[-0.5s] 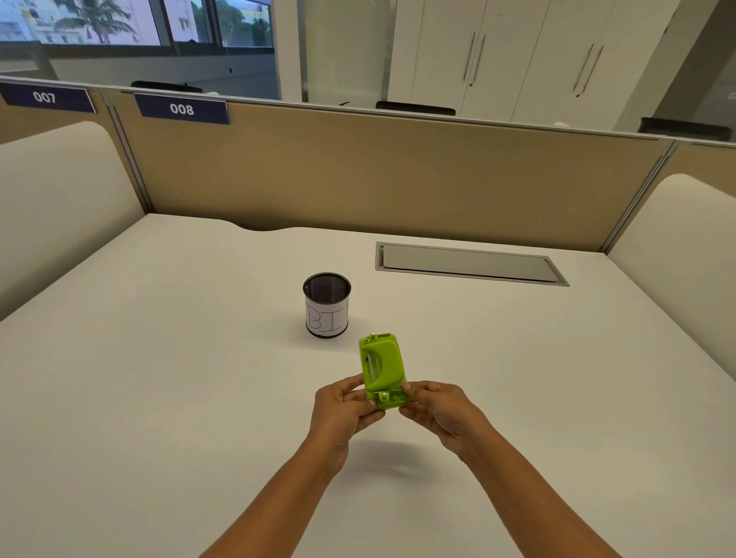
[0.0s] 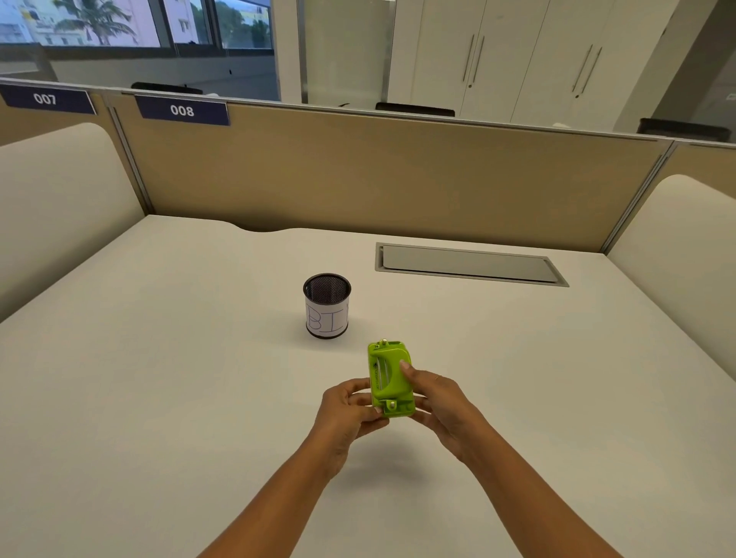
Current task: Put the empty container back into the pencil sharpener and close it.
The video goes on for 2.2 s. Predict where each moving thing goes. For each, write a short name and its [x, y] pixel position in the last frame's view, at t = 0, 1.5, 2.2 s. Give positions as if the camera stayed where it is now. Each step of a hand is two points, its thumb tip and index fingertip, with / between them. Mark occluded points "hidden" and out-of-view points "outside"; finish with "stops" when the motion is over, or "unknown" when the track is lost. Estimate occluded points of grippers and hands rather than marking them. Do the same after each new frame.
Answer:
green plastic pencil sharpener (hole-punch shaped): [391, 377] [399, 388] [433, 398]
left hand: [381, 412]/[381, 384] [362, 389]/[368, 381] [351, 401]/[356, 397]
right hand: [400, 361]/[388, 369] [410, 376]/[407, 371] [441, 387]/[442, 384]

